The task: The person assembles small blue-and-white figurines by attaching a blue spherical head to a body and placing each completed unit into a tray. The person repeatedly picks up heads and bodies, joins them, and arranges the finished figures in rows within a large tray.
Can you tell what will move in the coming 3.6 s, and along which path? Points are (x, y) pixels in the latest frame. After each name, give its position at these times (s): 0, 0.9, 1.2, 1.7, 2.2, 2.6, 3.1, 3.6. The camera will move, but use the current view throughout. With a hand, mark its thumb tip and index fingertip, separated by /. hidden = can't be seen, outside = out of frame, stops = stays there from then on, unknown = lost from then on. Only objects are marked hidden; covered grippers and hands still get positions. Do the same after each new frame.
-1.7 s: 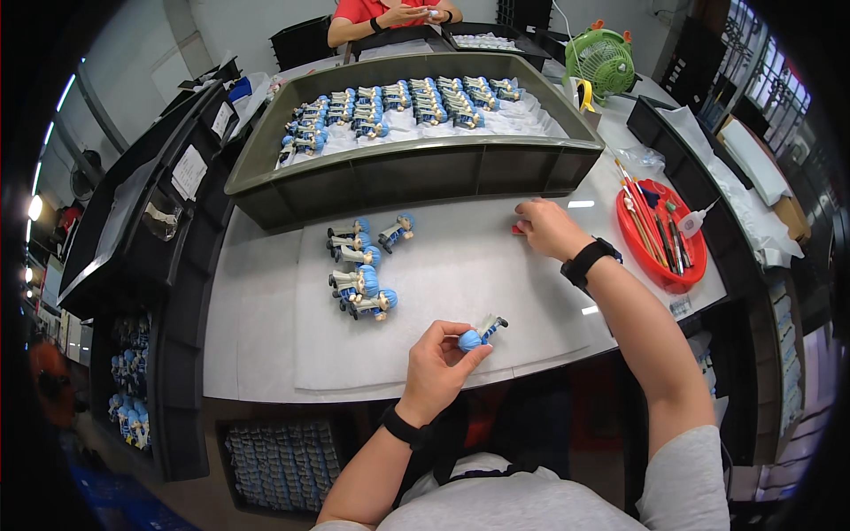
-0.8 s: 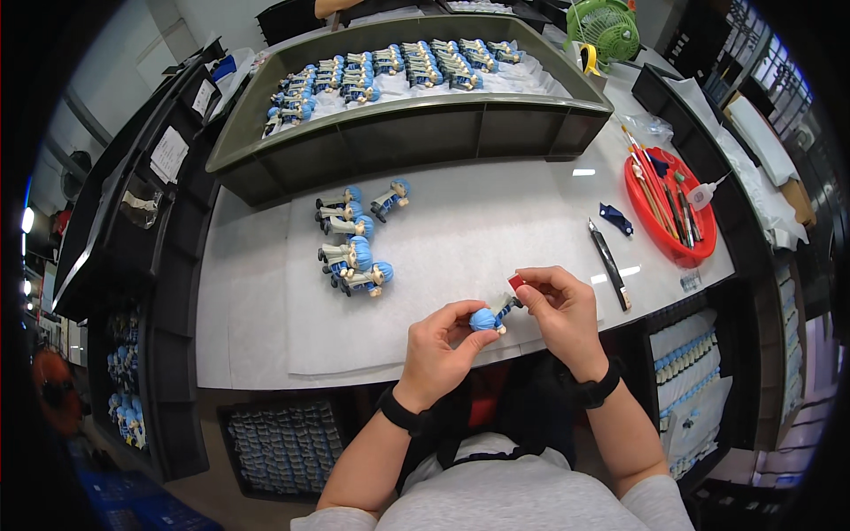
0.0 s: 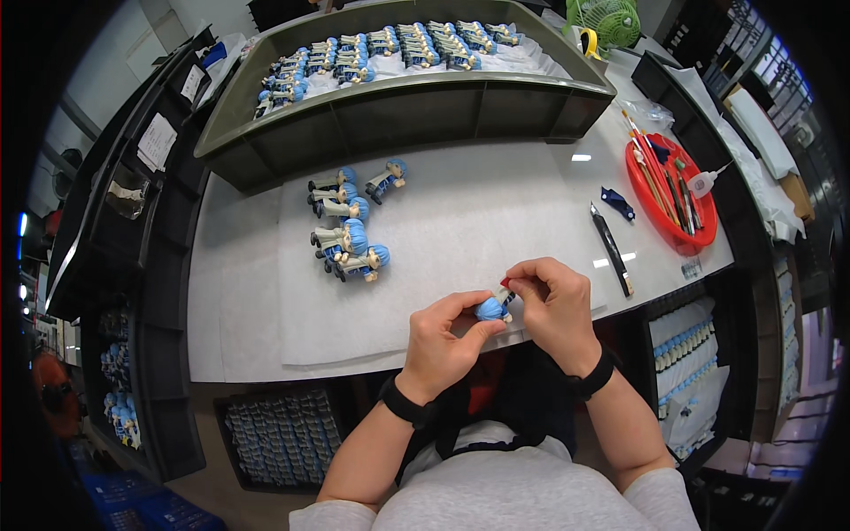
small red block: (506, 283) (506, 281) (507, 278) (503, 281) (500, 288) (502, 286) (526, 266) (520, 221)
right hand: (518, 287)/(512, 282) (515, 282)/(533, 272) (515, 282)/(534, 273) (519, 278)/(542, 279) (515, 281)/(543, 283) (515, 286)/(542, 289) (538, 263)/(559, 262) (525, 204)/(536, 205)

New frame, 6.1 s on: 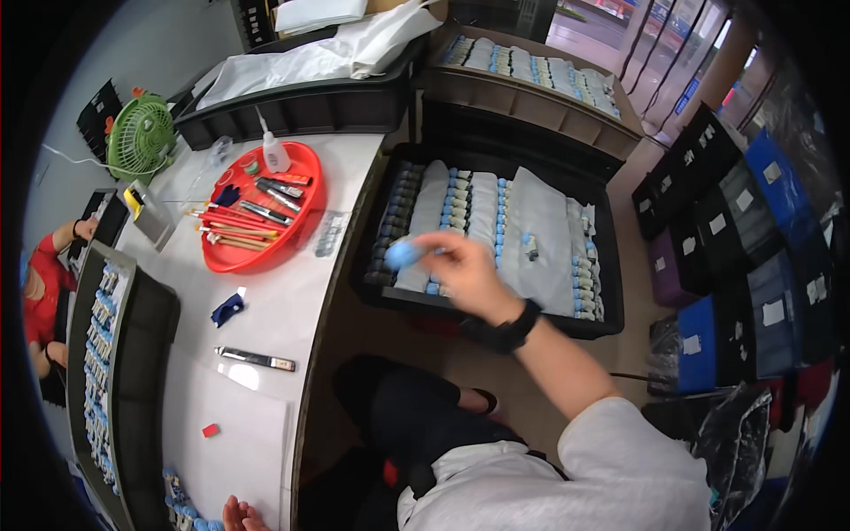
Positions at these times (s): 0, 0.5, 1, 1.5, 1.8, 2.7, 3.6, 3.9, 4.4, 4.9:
blue-haired figurine: (409, 252) (582, 253) hidden hidden hidden hidden hidden hidden hidden hidden
blue-haired figurine: hidden hidden hidden hidden hidden (245, 487) (247, 493) (251, 488) (540, 203) (586, 243)
left hand: (243, 519)/(229, 506) (240, 517)/(229, 505) (252, 517)/(237, 507) (184, 493)/(170, 479) (174, 461)/(165, 452) (238, 501)/(223, 485) (252, 505)/(228, 495) (258, 506)/(229, 492) (246, 505)/(236, 496) (245, 507)/(238, 499)
right hand: (421, 276)/(411, 261) (586, 256)/(587, 249) (576, 252)/(580, 248) (527, 169)/(525, 160) (370, 276)/(355, 259) (268, 495)/(229, 469) (268, 498)/(233, 485) (257, 486)/(232, 485) (542, 215)/(545, 203) (589, 248)/(587, 242)

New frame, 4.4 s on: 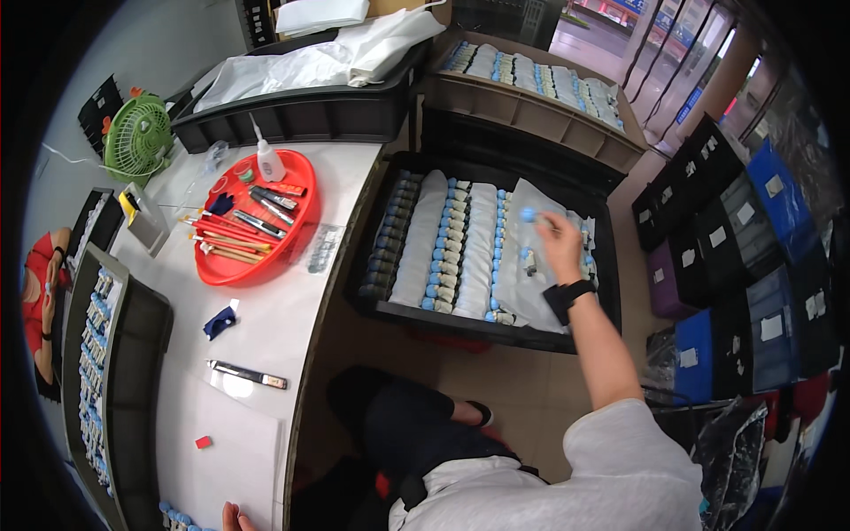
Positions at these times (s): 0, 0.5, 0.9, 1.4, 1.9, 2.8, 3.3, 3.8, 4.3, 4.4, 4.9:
blue-haired figurine: (537, 218) (583, 257) hidden hidden hidden hidden hidden hidden hidden hidden hidden
blue-haired figurine: outside outside outside outside outside (229, 526) (229, 525) (229, 527) (229, 526) (232, 525) (500, 221)
left hand: (239, 518)/(229, 508) (238, 519)/(232, 511) (251, 509)/(241, 502) (225, 518)/(210, 509) (226, 528)/(201, 512) (240, 525)/(223, 511) (240, 517)/(227, 501) (241, 520)/(226, 505) (259, 527)/(236, 521) outside/(223, 524) outside/(225, 527)
right hand: (538, 227)/(541, 215) (586, 259)/(584, 253) (595, 246)/(594, 238) (352, 308)/(339, 302) (241, 502)/(219, 490) (263, 511)/(223, 487) (263, 524)/(225, 488) (263, 527)/(227, 494) (252, 516)/(233, 506) (251, 514)/(231, 508) (506, 228)/(503, 216)

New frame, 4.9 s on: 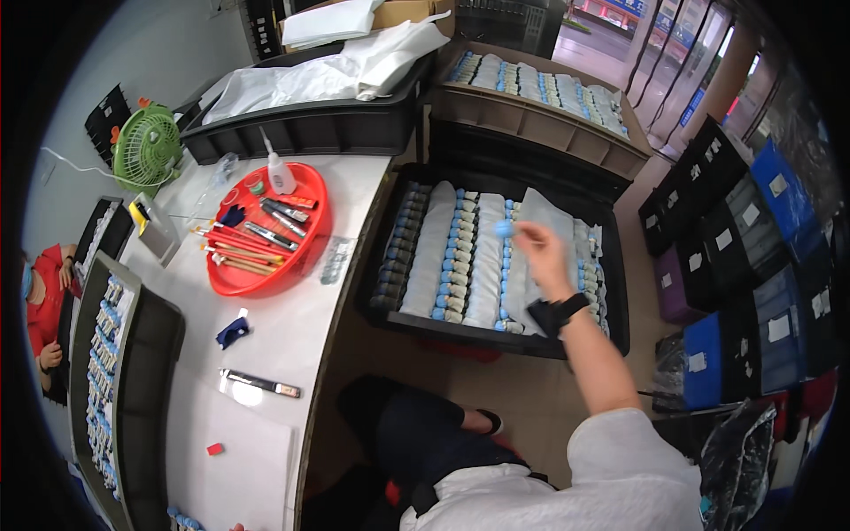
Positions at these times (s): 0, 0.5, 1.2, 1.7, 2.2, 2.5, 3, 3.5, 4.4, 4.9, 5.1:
blue-haired figurine: (513, 231) (591, 255) hidden hidden hidden hidden hidden hidden hidden hidden hidden
blue-haired figurine: outside outside outside outside (248, 515) (253, 508) (254, 508) (255, 505) (256, 507) (250, 512) (315, 359)
left hand: outside/(234, 529) outside/(232, 528) (271, 516)/(262, 509) outside/(221, 522) (233, 530)/(219, 512) (239, 525)/(225, 508) (246, 530)/(229, 515) (252, 526)/(232, 513) (254, 529)/(234, 517) outside/(226, 529) outside/(233, 528)
right hand: (518, 238)/(515, 226) (594, 258)/(594, 251) (608, 221)/(607, 212) (408, 224)/(396, 207) (252, 520)/(233, 509) (262, 516)/(237, 503) (270, 522)/(234, 494) (273, 519)/(234, 493) (274, 517)/(237, 497) (255, 515)/(243, 509) (334, 357)/(327, 342)

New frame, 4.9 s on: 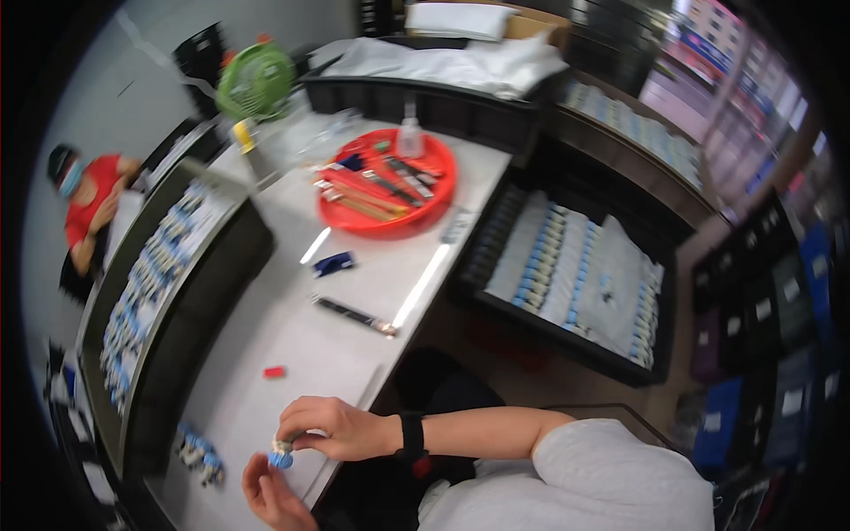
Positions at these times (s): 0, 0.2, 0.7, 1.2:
blue-haired figurine: (283, 449) (425, 308) (655, 285) (649, 289)
right hand: (301, 451)/(291, 441) (451, 308)/(454, 291) (654, 290)/(658, 282) (644, 290)/(646, 285)

